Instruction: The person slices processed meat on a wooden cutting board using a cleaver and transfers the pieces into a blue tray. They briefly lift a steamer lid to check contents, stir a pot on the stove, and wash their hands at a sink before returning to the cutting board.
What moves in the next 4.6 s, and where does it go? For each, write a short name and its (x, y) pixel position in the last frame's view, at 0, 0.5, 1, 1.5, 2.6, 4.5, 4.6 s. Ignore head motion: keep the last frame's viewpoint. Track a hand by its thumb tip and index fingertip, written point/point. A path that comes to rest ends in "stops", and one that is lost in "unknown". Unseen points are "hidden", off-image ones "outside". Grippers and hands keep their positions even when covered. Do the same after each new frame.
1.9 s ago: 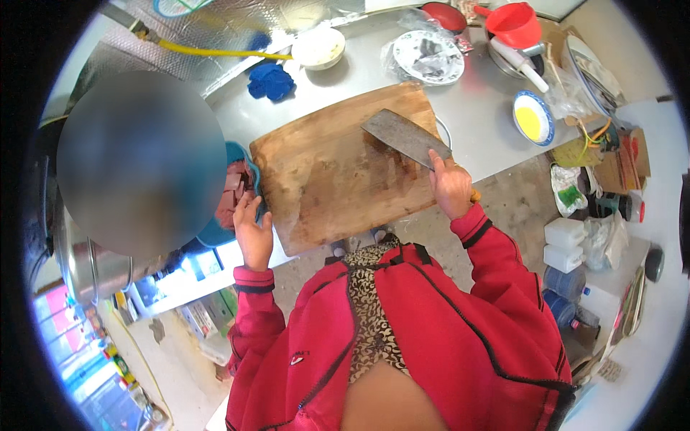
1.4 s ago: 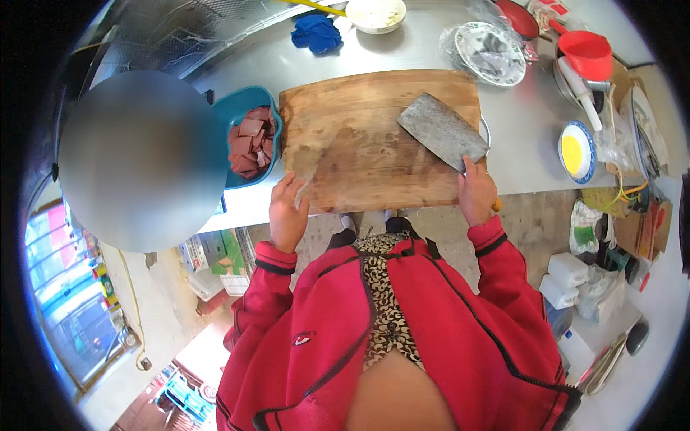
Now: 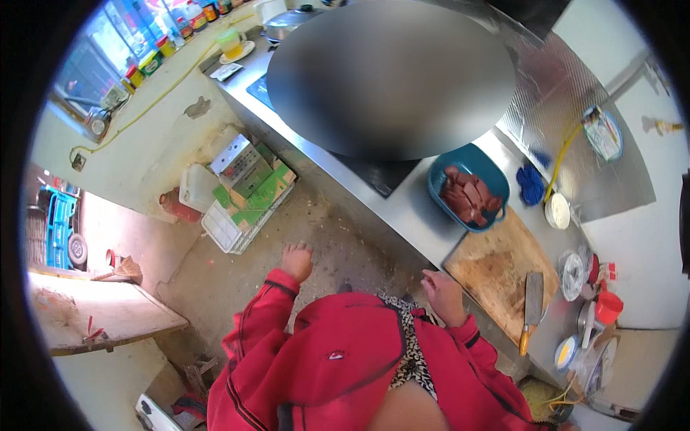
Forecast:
steel pot lid with black knob: (295, 19) (295, 19) (295, 19) (310, 23) (232, 18) (215, 68) (215, 67)
long steel soup ladle: hidden hidden (277, 49) (277, 49) (293, 29) (299, 33) (298, 33)
left hand: (318, 264)/(318, 252) (257, 220)/(254, 214) (231, 34)/(241, 27) (313, 9)/(311, 4) (216, 12)/(218, 8) (201, 64)/(204, 58) (201, 64)/(204, 58)
right hand: (424, 284)/(426, 273) (349, 250)/(349, 240) (300, 150)/(301, 145) (296, 115)/(300, 110) (269, 50)/(284, 43) (302, 35)/(307, 30) (301, 35)/(307, 30)

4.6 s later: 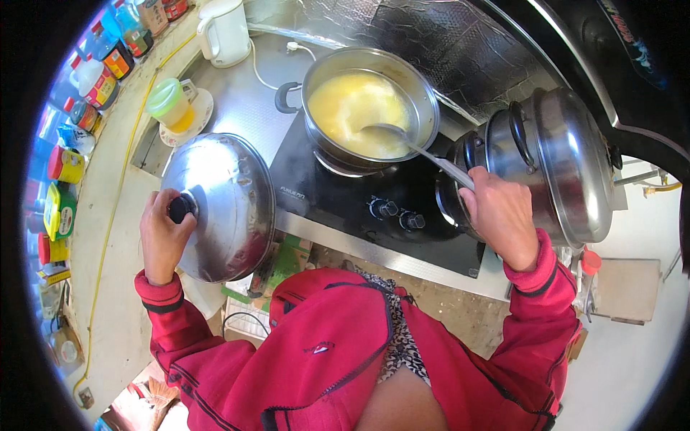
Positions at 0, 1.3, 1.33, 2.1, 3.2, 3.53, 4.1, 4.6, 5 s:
steel pot lid with black knob: (213, 207) (209, 231) (209, 229) (223, 218) (215, 236) (210, 247) stops
long steel soup ladle: (422, 151) (380, 140) (381, 139) (437, 110) (379, 144) (376, 107) (422, 140) (384, 126) (413, 120)
left hand: (182, 215)/(176, 196) (181, 240)/(175, 218) (181, 239)/(175, 218) (191, 224)/(187, 203) (190, 247)/(180, 229) (187, 259)/(176, 242) (186, 261)/(175, 245) stops
right hand: (465, 189)/(481, 187) (424, 156)/(416, 155) (425, 156)/(416, 155) (479, 179)/(477, 165) (445, 186)/(439, 157) (428, 145)/(429, 121) (474, 172)/(477, 150) (435, 160)/(443, 147) (441, 153)/(454, 151)

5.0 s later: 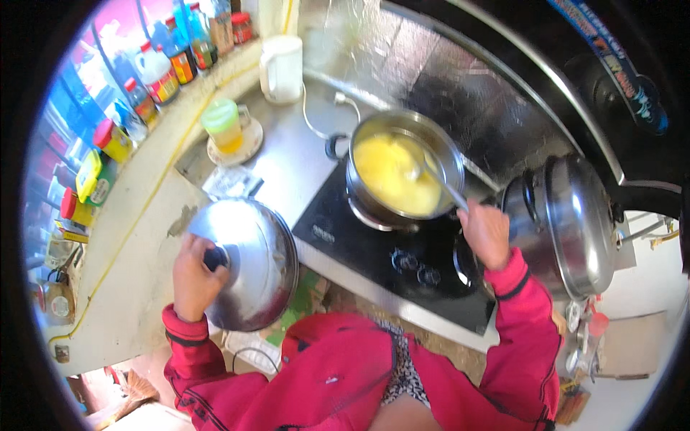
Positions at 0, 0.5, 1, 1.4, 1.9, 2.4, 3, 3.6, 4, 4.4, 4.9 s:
steel pot lid with black knob: (240, 264) (241, 262) (249, 254) (272, 234) (328, 189) (418, 155) (416, 156) (433, 165) (433, 165) hidden hidden
long steel soup ladle: (440, 182) (409, 198) (430, 195) (467, 185) (483, 189) (456, 221) (461, 255) (461, 255) (461, 255) hidden hidden
left hand: (214, 267)/(209, 250) (219, 265)/(212, 246) (224, 256)/(220, 236) (243, 233)/(245, 211) (293, 174)/(300, 151) (407, 122)/(404, 108) (407, 126)/(408, 115) (410, 107)/(419, 93) (434, 263)/(454, 255) (472, 362)/(479, 361) outside
right hand: (461, 213)/(472, 212) (444, 220)/(451, 235) (466, 235)/(459, 244) (491, 244)/(484, 246) (498, 257)/(511, 241) (466, 258)/(474, 233) (479, 308)/(501, 291) (450, 334)/(460, 333) (437, 349)/(444, 350) (463, 400)/(465, 402) outside

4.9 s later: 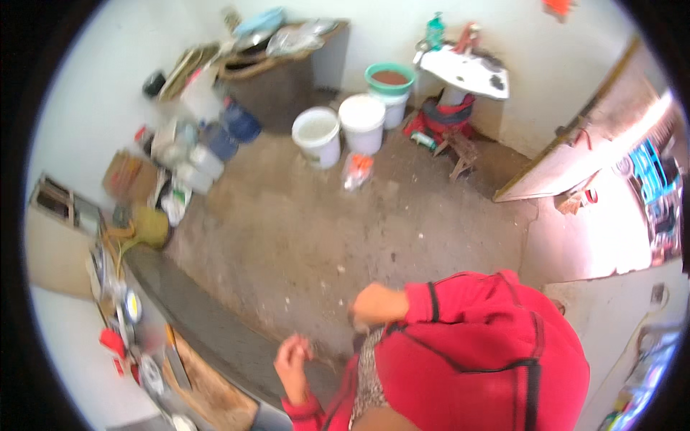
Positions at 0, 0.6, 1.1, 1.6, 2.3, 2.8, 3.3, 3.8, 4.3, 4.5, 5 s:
white faucet knob: hidden hidden hidden (473, 14) (473, 22) (473, 26) stops
left hand: (299, 347)/(300, 339) (301, 201)/(316, 190) (402, 121)/(409, 125) (436, 69)/(441, 74) (463, 51)/(465, 53) (466, 56)/(467, 56) (464, 55)/(465, 56) (462, 57)/(462, 59) (463, 55)/(464, 57) (465, 56)/(465, 55) (468, 55)/(470, 54)
right hand: (365, 317)/(367, 312) (392, 245)/(394, 233) (465, 153)/(468, 148) (469, 60)/(472, 59) (462, 32)/(468, 31) (472, 31)/(475, 31) (460, 54)/(459, 55) (463, 47)/(456, 51) (460, 47)/(457, 52) (461, 52)/(456, 56) (468, 53)/(463, 53)

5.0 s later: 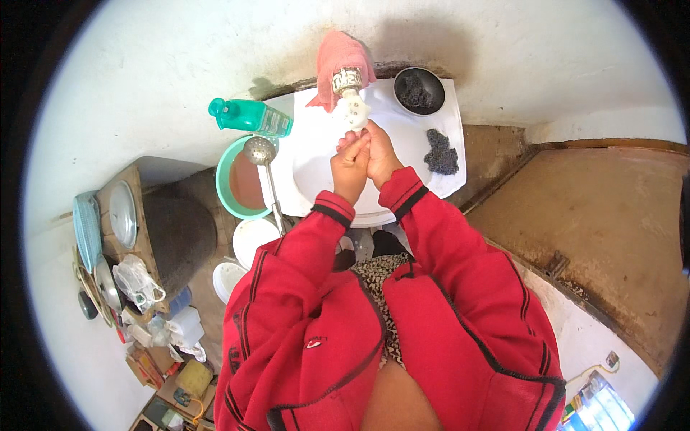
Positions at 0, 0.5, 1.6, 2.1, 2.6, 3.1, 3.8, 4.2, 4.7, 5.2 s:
pink hand towel: (341, 59) (341, 59) (346, 60) (331, 71) (296, 88) (323, 96) (469, 218) (521, 354) (498, 376) (476, 397)
white faucet knob: (350, 113) (350, 113) (357, 112) hidden hidden hidden (343, 88) stops
left hand: (365, 149)/(367, 137) (378, 146)/(370, 126) (339, 95)/(329, 84) (300, 99)/(308, 99) (262, 85)/(272, 88) (327, 143)/(329, 128) (434, 233)/(470, 141) (493, 371)/(542, 347) (507, 358)/(509, 356) (504, 379)/(504, 377)
right hand: (361, 120)/(349, 127) (365, 118)/(352, 121) (362, 121)/(345, 98) (363, 128)/(339, 113) (333, 122)/(324, 104) (286, 86)/(287, 68) (420, 212)/(447, 132) (517, 321)/(536, 292) (513, 368)/(523, 351) (471, 398)/(477, 387)

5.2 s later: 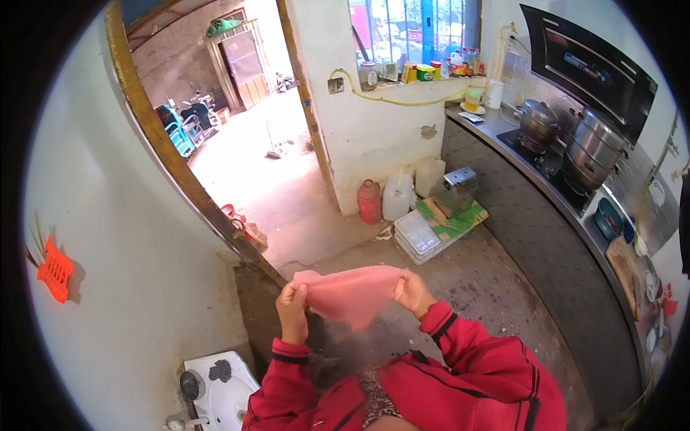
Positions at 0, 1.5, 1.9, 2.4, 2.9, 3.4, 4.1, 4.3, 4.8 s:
pink hand towel: (349, 293) (362, 311) (339, 284) (350, 298) (305, 281) (278, 353) (128, 401) (115, 398) (178, 430)
left hand: (302, 286)/(307, 282) (354, 295)/(354, 272) (313, 296)/(337, 271) (373, 312)/(351, 276) (302, 309)/(306, 292) (281, 352)/(279, 342) (118, 390)/(113, 384) (101, 394)/(100, 389) outside/(179, 428)
right hand: (388, 272)/(375, 272) (335, 293)/(336, 283) (336, 294)/(332, 277) (343, 286)/(343, 291) (300, 309)/(289, 299) (287, 354)/(279, 342) (294, 369)/(291, 363) (305, 366)/(303, 360) (307, 378)/(307, 371)

